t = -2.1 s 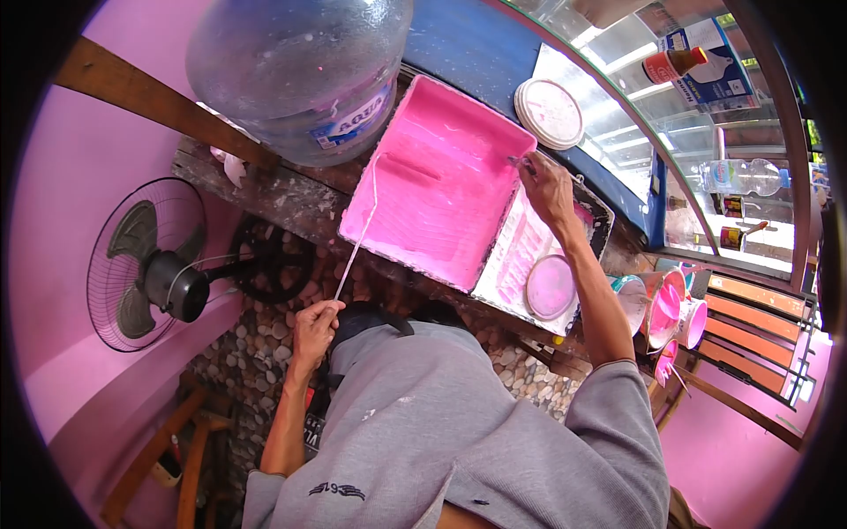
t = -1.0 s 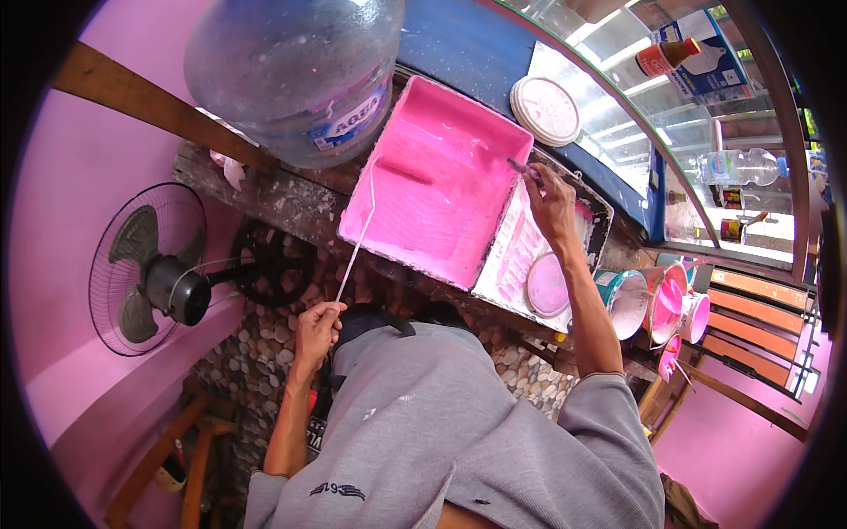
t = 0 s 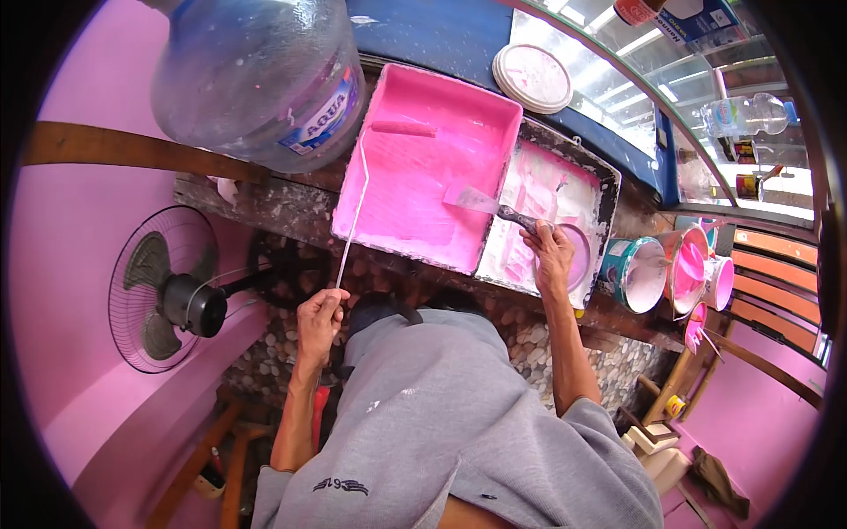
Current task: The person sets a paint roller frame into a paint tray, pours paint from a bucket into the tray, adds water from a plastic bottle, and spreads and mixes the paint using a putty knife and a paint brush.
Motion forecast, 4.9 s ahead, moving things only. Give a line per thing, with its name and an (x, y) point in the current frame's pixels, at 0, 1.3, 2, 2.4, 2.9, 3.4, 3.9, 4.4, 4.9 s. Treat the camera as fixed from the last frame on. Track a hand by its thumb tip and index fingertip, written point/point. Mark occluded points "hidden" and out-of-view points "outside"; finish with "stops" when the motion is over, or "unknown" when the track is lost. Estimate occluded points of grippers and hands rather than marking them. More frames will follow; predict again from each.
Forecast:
paint roller with red handle: (349, 241) (338, 238) (341, 247) (352, 251) (352, 249) (337, 242) (349, 252) (369, 248) (384, 228)
putty knife: (500, 209) (434, 176) (475, 156) (481, 179) (478, 210) (480, 212) (497, 205) stops
left hand: (335, 294)/(347, 297) (321, 292)/(334, 294) (321, 303)/(333, 306) (334, 304)/(344, 308) (335, 304)/(343, 305) (306, 297)/(311, 300) (300, 281)/(301, 290) (312, 262)/(309, 271) (336, 229)/(330, 240)
right hand: (543, 220)/(535, 223) (475, 184)/(466, 188) (499, 183)/(505, 177) (490, 213)/(500, 201) (485, 263)/(489, 246) (484, 258)/(495, 248) (522, 242)/(529, 229) (532, 240)/(533, 225) (532, 238)/(532, 224)

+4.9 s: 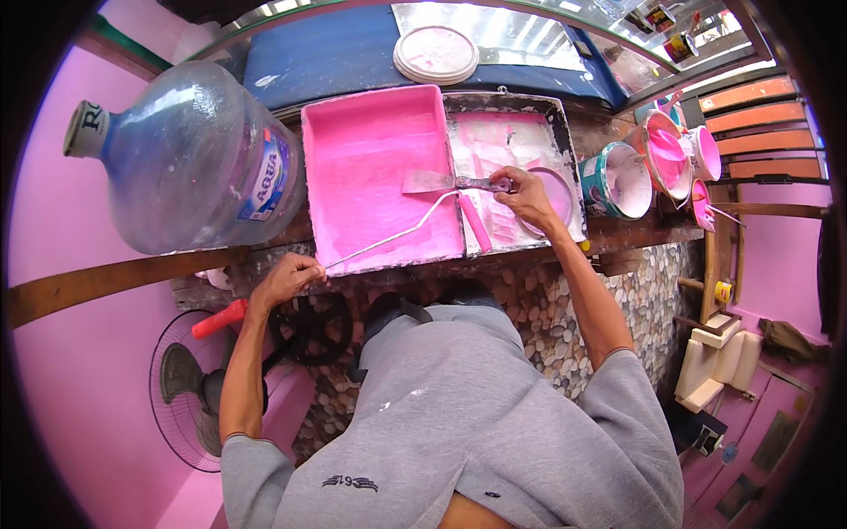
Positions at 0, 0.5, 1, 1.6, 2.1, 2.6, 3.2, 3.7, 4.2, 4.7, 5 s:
paint roller with red handle: (364, 250) (369, 239) (346, 241) stops
white bucket of pink paint: (701, 153) (701, 153) (701, 153) (701, 153) (701, 153) (701, 153) (702, 157) (705, 150) (726, 156) (737, 154) (707, 169)
left hand: (320, 270)/(321, 281) (328, 260)/(319, 257) (328, 267)/(319, 238) (341, 325)/(343, 330) (468, 339)/(465, 342) (493, 331)/(489, 331) (527, 343)/(522, 342) (536, 347)/(533, 347) (566, 325)/(563, 324) (610, 251)/(602, 243) (628, 270)/(604, 227)
right hand: (499, 196)/(493, 183) (497, 195)/(492, 175) (500, 180)/(517, 167) (631, 233)/(627, 235) (716, 243)/(703, 238) (734, 187)/(723, 187) (712, 173)/(711, 175) (719, 158)/(720, 159) (747, 156)/(748, 158) (776, 154)/(776, 159) (756, 162)/(752, 163)

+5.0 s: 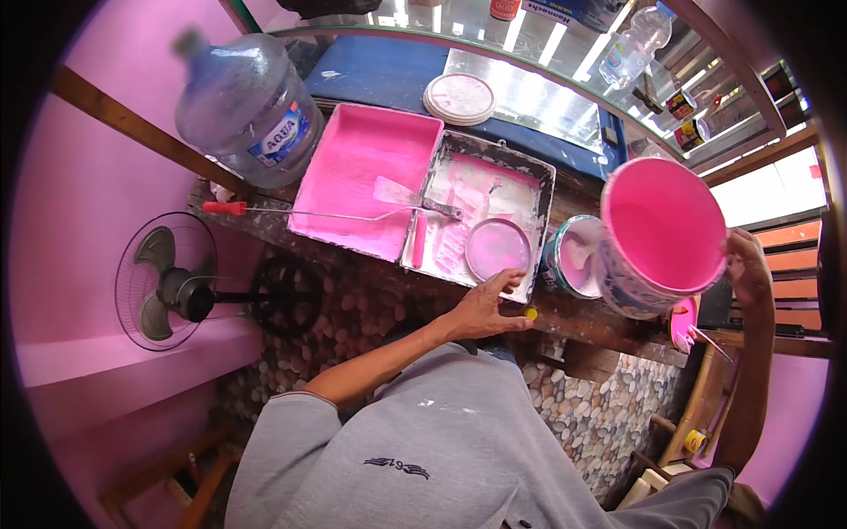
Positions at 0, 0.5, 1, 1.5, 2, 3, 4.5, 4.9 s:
white bucket of pink paint: (660, 238) (500, 175) (443, 133) (436, 123) (431, 121) (438, 109) (723, 251) (751, 273)
left hand: (528, 321)/(521, 273) (485, 267)/(466, 193) (434, 184)/(442, 156) (417, 154)/(434, 146) (406, 145)/(432, 150) (406, 139)/(417, 132) (735, 235)/(727, 239) (761, 255)/(751, 254)
right hand: (729, 236)/(724, 239) (559, 142)/(561, 146) (450, 87)/(463, 93) (427, 68)/(446, 74) (411, 64)/(429, 71) (443, 57)/(454, 65) (772, 284)/(767, 282) (779, 299)/(776, 299)

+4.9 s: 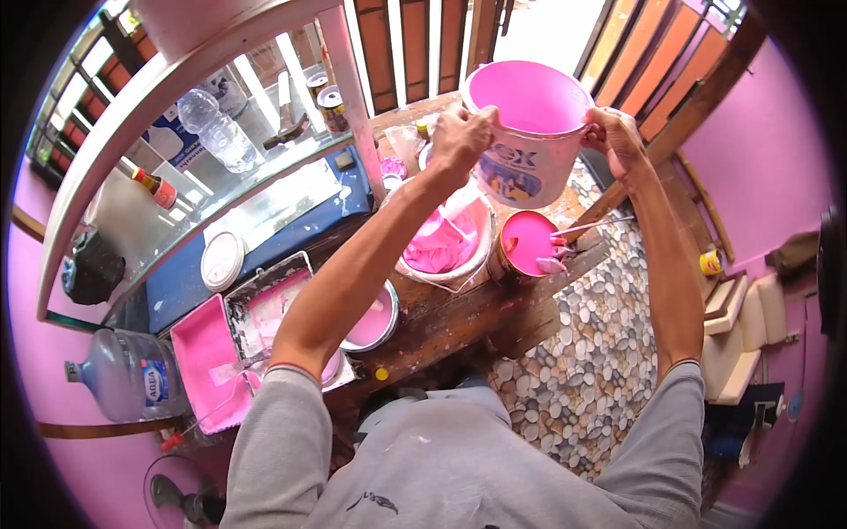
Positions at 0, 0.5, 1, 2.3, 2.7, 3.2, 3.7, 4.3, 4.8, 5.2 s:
white bucket of pink paint: (527, 132) (534, 149) (535, 160) (524, 167) stops
small clear plastic water bottle: (218, 132) (218, 132) (218, 132) (220, 126) (199, 174) (200, 400) (211, 416) (208, 406) (215, 373) (214, 348)
blue bottle cap: (136, 144) (136, 144) (136, 144) (136, 144) (136, 144) (207, 377) (202, 410) (201, 399) hidden hidden
left hand: (491, 112)/(484, 126) (516, 143)/(507, 153) (533, 161)/(521, 168) (258, 484)/(258, 476) (194, 437)/(199, 431) (144, 418)/(137, 397) (161, 428)/(158, 414) (161, 396)/(171, 412) (164, 408)/(175, 420) (185, 432)/(190, 434)
right hand: (585, 113)/(584, 117) (565, 146)/(569, 148) (567, 179)/(570, 179) (197, 154)/(227, 107) (187, 206)/(195, 173) (200, 422)/(191, 391) (214, 434)/(202, 402) (213, 423)/(201, 394) (213, 400)/(211, 367) (213, 378)/(216, 349)

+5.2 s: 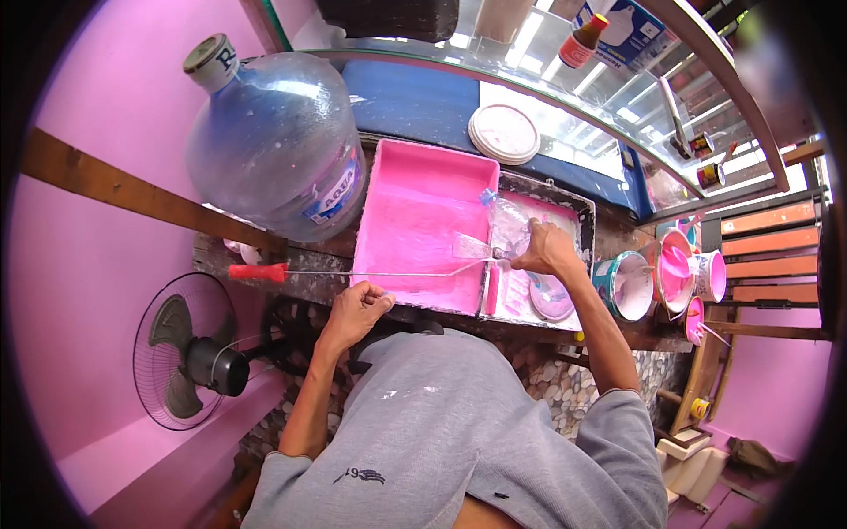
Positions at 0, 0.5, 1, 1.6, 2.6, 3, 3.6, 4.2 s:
small clear plastic water bottle: (510, 225) (504, 213) (506, 237) (530, 251) (670, 130) (662, 85) (654, 85) (654, 85)
blue bottle cap: hidden hidden (475, 200) (514, 218) (705, 98) hidden hidden hidden
left hand: (390, 296)/(383, 298) (398, 277)/(392, 282) (481, 199)/(474, 194) (527, 228)/(522, 209) (471, 284)/(465, 263) (358, 305)/(344, 313) (351, 268)/(352, 274) (364, 263)/(365, 261)
right hand: (518, 262)/(537, 235) (508, 255)/(532, 228) (501, 266)/(522, 228) (535, 285)/(549, 240) (653, 131)/(660, 120) (646, 73)/(672, 82) (524, 262)/(521, 241) (506, 270)/(513, 263)

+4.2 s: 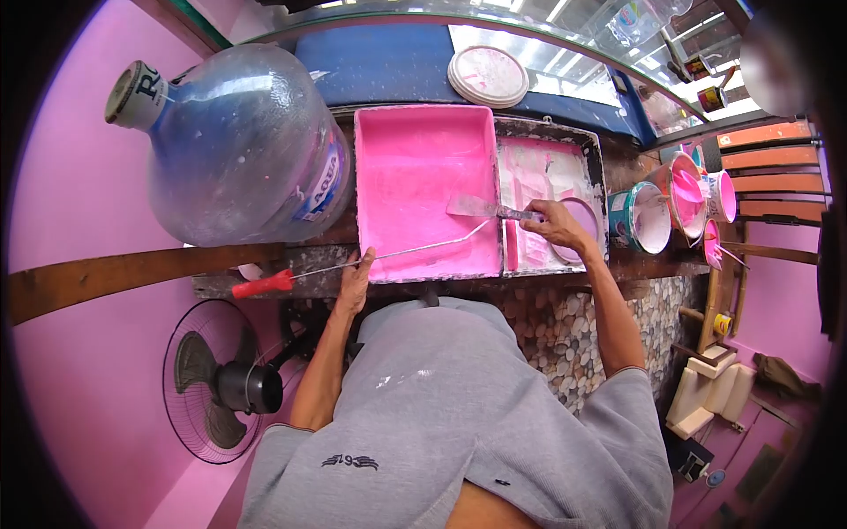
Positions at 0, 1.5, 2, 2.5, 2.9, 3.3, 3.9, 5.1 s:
putty knife: (495, 210) (449, 157) (424, 158) (400, 154) (393, 144) (403, 151) (471, 159) (473, 150)
right hand: (525, 226)/(529, 216) (451, 171)/(455, 162) (431, 168)/(434, 161) (416, 160)/(419, 151) (410, 151)/(412, 144) (421, 162)/(422, 154) (483, 180)/(487, 168) (482, 167)/(488, 157)

